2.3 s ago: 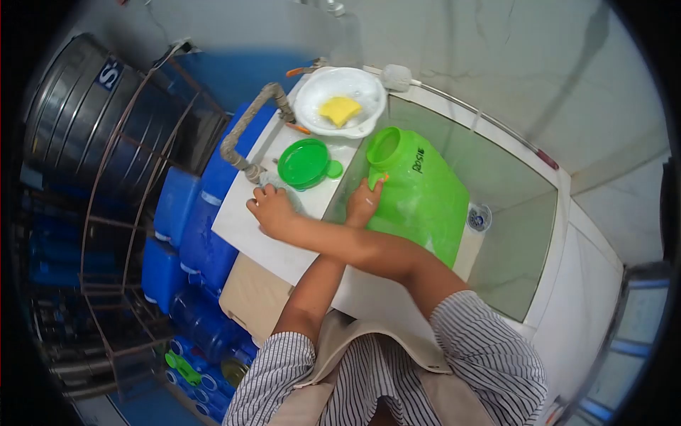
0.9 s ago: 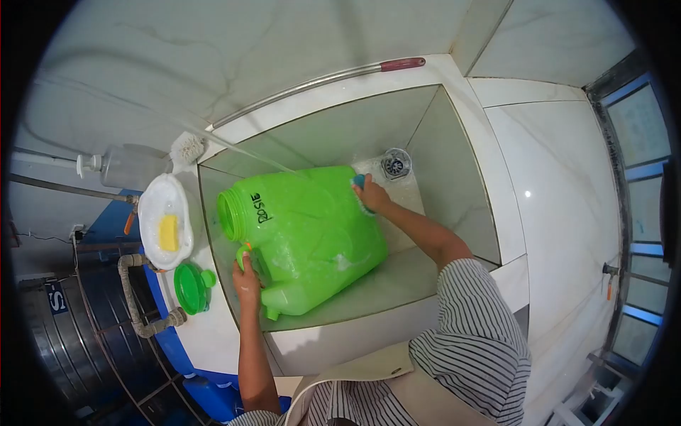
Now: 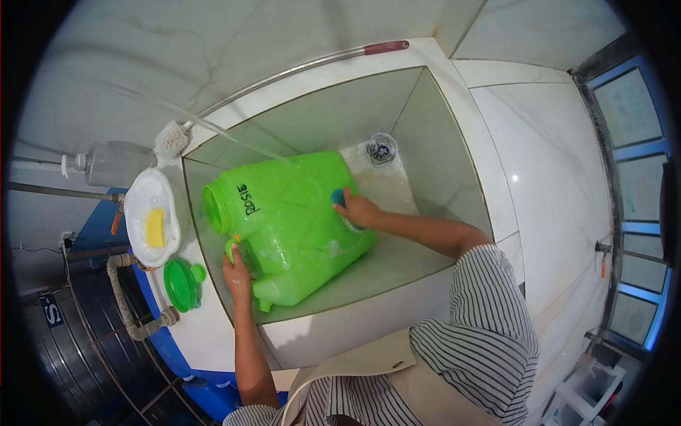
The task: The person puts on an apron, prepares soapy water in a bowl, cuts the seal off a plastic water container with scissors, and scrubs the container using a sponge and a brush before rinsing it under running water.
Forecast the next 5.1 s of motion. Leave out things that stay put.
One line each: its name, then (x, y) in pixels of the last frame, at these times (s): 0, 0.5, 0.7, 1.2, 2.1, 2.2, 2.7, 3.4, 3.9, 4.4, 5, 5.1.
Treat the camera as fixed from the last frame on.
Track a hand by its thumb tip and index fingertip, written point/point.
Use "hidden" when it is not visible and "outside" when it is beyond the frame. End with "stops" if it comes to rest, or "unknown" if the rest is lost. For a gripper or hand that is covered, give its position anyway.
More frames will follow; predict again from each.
green plastic water container: (293, 224) (291, 221) (293, 219) (286, 226) (288, 225) (286, 227) (287, 224) (286, 224) (314, 223) (322, 228) (292, 221) (292, 223)
blue scrub brush: (345, 207) (322, 202) (359, 184) (338, 225) (308, 273) (346, 254) (269, 222) (297, 224) (326, 172) (388, 174) (291, 227) (343, 176)
left hand: (233, 247)/(237, 252) (233, 248)/(238, 256) (232, 245)/(238, 253) (233, 246)/(239, 252) (232, 245)/(237, 252) (233, 246)/(236, 253) (232, 245)/(237, 253) (230, 247)/(239, 254) (270, 275)/(257, 266) (297, 252)/(281, 242) (230, 227)/(230, 231) (229, 230)/(231, 236)
right hand: (342, 201)/(355, 190) (320, 199)/(331, 186) (349, 176)/(364, 169) (330, 225)/(343, 212) (324, 285)/(324, 269) (349, 271)/(350, 259) (277, 232)/(281, 216) (297, 231)/(310, 216) (319, 178)/(328, 162) (366, 172)/(368, 160) (296, 227)/(308, 210) (334, 179)/(346, 169)

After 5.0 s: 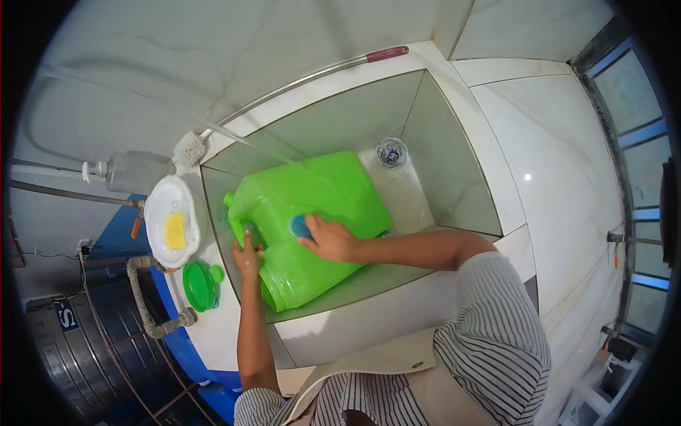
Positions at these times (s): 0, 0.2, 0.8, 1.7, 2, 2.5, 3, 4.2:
green plastic water container: (306, 224) (307, 225) (305, 228) (301, 224) (301, 248) (292, 255) (309, 248) (302, 224)
blue scrub brush: (305, 228) (354, 179) (307, 89) (315, 85) stops
yellow sponge: (176, 230) (176, 230) (176, 230) (176, 230) (176, 230) (233, 196) (354, 168) (351, 188)
left hand: (247, 230)/(247, 234) (247, 232)/(248, 238) (245, 231)/(246, 238) (263, 174)/(257, 170) (246, 225)/(248, 220) (246, 223)/(245, 215) (300, 224)/(290, 205) (236, 209)/(241, 206)
right hand: (311, 227)/(321, 211) (345, 181)/(356, 172) (307, 100)/(300, 82) (237, 145)/(237, 155) (184, 225)/(186, 212) (235, 211)/(217, 199) (347, 188)/(348, 172) (343, 196)/(353, 180)

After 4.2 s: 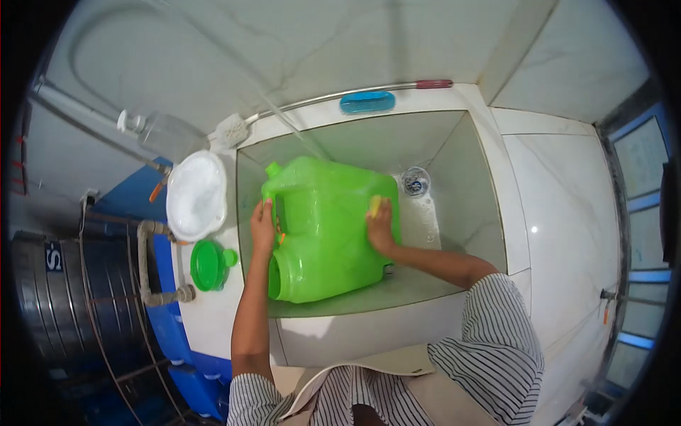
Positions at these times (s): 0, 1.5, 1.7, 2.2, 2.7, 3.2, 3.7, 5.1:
green plastic water container: (328, 229) (356, 225) (354, 226) (357, 223) (366, 227) (371, 248) (378, 259) (331, 238)
yellow sponge: (376, 206) (350, 189) (360, 151) (396, 183) (382, 155) (397, 189) (419, 216) (189, 201)
left hand: (268, 199)/(272, 198) (319, 212)/(304, 222) (320, 211)/(313, 223) (318, 208)/(312, 217) (325, 242)/(312, 233) (341, 280)/(326, 267) (382, 266)/(359, 254) (296, 228)/(294, 235)
right hand: (368, 212)/(380, 199) (362, 196)/(367, 177) (356, 170)/(352, 158) (385, 188)/(394, 181) (392, 161)/(381, 160) (396, 198)/(392, 195) (426, 241)/(431, 221) (298, 136)/(295, 143)

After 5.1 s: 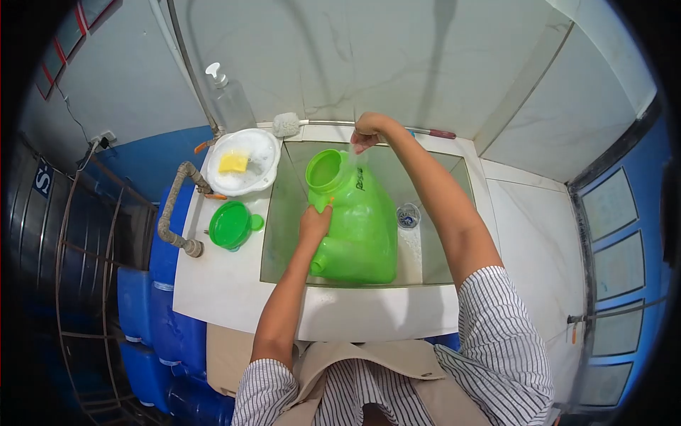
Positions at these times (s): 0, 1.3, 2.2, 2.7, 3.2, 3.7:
green plastic water container: (354, 222) (370, 201) (388, 217) (377, 210) (355, 217) (364, 202)
left hand: (330, 206)/(322, 214) (358, 170)/(355, 155) (407, 198)/(415, 184) (363, 188)/(367, 171) (322, 207)/(306, 205) (346, 169)/(335, 158)
right hand: (357, 136)/(351, 141) (349, 132)/(342, 134) (351, 170)/(356, 173) (352, 141)/(349, 146) (356, 140)/(352, 145) (347, 138)/(344, 143)

